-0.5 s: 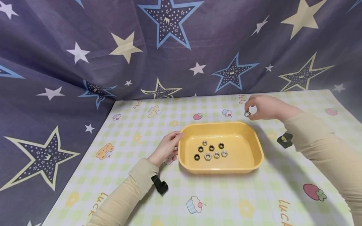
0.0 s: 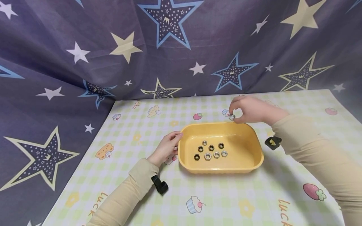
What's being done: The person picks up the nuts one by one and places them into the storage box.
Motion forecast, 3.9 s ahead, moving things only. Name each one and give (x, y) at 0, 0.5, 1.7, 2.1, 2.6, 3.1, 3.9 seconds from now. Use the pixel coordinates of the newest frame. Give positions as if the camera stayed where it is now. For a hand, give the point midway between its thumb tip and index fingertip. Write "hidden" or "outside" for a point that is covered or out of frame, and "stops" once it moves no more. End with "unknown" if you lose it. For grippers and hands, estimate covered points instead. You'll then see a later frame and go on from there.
silver hex nut: (232, 117) (221, 125) (216, 140) stops
right hand: (228, 118) (216, 125) (213, 141) (213, 140) (212, 141) (212, 141) (210, 138)

